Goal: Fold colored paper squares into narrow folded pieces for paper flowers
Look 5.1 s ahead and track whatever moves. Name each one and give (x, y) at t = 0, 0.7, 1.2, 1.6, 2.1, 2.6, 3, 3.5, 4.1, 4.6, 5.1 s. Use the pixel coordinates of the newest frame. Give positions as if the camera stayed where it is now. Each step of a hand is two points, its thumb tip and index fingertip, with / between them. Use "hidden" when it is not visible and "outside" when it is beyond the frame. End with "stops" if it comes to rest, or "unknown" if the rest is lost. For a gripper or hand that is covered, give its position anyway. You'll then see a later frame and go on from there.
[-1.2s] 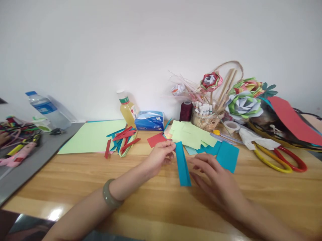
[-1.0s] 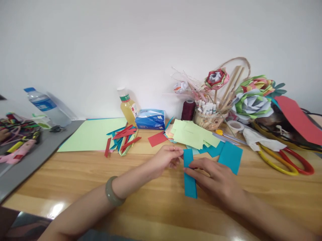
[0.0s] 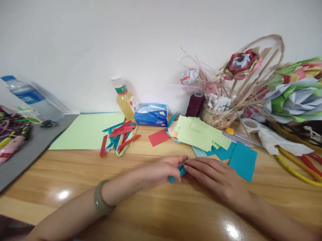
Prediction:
teal paper piece: (180, 172) (183, 169) (187, 175) (184, 168) (183, 164) (181, 164) (181, 163) (182, 163) (186, 165) (191, 170) (196, 189)
left hand: (183, 182)/(200, 167) (197, 181)/(200, 161) (179, 168)/(187, 174) (174, 167)/(179, 156) (170, 177)/(172, 181) (170, 191)/(173, 187) (173, 187)/(179, 178) (174, 194)/(179, 180) (171, 182)/(173, 178) (173, 185)/(176, 177) (172, 185)/(176, 179)
right hand: (201, 176)/(184, 168) (203, 176)/(189, 172) (198, 182)/(187, 178) (190, 181)/(183, 179) (185, 177)/(183, 179) (183, 174)/(186, 180) (183, 173)/(186, 179) (184, 173)/(186, 179) (191, 184)/(179, 180) (179, 198)/(179, 180) unknown

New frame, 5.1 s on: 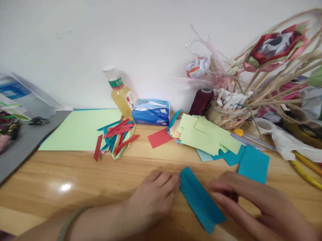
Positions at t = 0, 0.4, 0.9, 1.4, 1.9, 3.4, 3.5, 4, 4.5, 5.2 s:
teal paper piece: (201, 199) (201, 202) (199, 204) (198, 205) (196, 206) (194, 208) (194, 209) (194, 208) (190, 203) (191, 180)
left hand: (175, 193)/(178, 186) (173, 191)/(182, 182) (175, 191)/(181, 182) (176, 192)/(182, 184) (178, 190)/(181, 183) (176, 193)/(183, 184) (176, 193)/(183, 184) (175, 192)/(183, 182) (172, 186)/(185, 180) (173, 199)/(176, 197)

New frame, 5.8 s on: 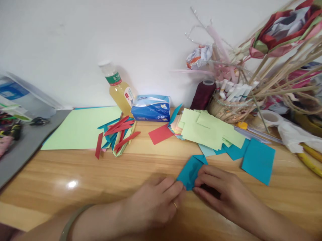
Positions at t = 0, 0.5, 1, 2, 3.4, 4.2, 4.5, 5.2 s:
teal paper piece: (191, 172) (191, 172) (192, 171) (189, 168) (195, 197) (196, 195) (197, 194) (187, 174)
left hand: (178, 201)/(180, 195) (178, 198)/(180, 199) (180, 200)/(190, 189) (176, 184)/(181, 173) (179, 186)/(184, 180) (176, 188)/(184, 178) (176, 187)/(183, 177) (179, 184)/(177, 180)
right hand: (197, 186)/(198, 192) (195, 182)/(199, 190) (196, 182)/(199, 190) (185, 224)/(179, 185) (205, 184)/(189, 174) (208, 184)/(190, 174) (214, 184)/(196, 175) (204, 181)/(196, 175)

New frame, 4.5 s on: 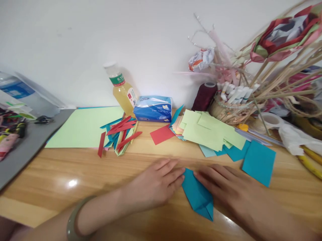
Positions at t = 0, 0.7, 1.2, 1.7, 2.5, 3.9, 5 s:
teal paper piece: (197, 193) (188, 174) (188, 173) (189, 170) (188, 170) (188, 170) (187, 172)
left hand: (176, 186)/(183, 177) (180, 183)/(178, 180) (176, 180)/(176, 179) (183, 179)/(180, 179) (178, 177)/(179, 178) (176, 172)/(176, 179) (179, 185)/(181, 181)
right hand: (214, 184)/(196, 175) (204, 181)/(197, 175) (206, 180)/(202, 180) (204, 174)/(203, 180) (202, 167)/(204, 177) (201, 167)/(205, 177) (203, 172)/(206, 176)

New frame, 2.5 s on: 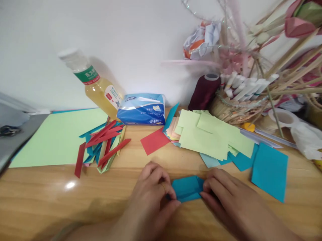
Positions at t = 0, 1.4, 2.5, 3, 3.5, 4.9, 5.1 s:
teal paper piece: (187, 188) (187, 187) (186, 191) (184, 192) (184, 205) (185, 193) (181, 189)
left hand: (176, 197)/(176, 200) (173, 192)/(174, 199) (177, 218)/(180, 205) (170, 220)/(174, 208) (186, 226)/(188, 206) (173, 203)/(174, 202) (170, 205)/(173, 200)
right hand: (204, 187)/(207, 196) (203, 186)/(209, 195) (205, 186)/(209, 193) (205, 190)/(197, 187) (210, 240)/(196, 231) (205, 199)/(194, 188) (201, 197)/(189, 182)

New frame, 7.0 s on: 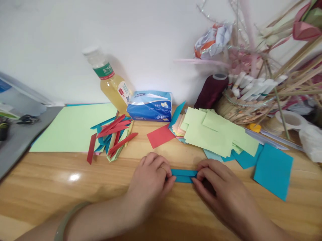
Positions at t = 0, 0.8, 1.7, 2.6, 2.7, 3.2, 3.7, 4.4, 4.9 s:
teal paper piece: (184, 176) (184, 178) (185, 179) (189, 182) (190, 182) (186, 183) (194, 191) (194, 198) (196, 196)
left hand: (172, 173)/(169, 178) (175, 188)/(178, 180) (171, 174)/(172, 182) (179, 178)/(174, 178) (180, 179)/(173, 179) (178, 182)/(181, 184) (189, 197)/(185, 199) (197, 202)/(187, 216) (201, 204)/(190, 212)
right hand: (197, 175)/(200, 183) (201, 188)/(193, 179) (198, 175)/(202, 181) (204, 174)/(206, 180) (208, 172)/(206, 177) (198, 185)/(193, 183) (201, 187)/(200, 194) (198, 193)/(194, 203) (199, 199)/(195, 207)

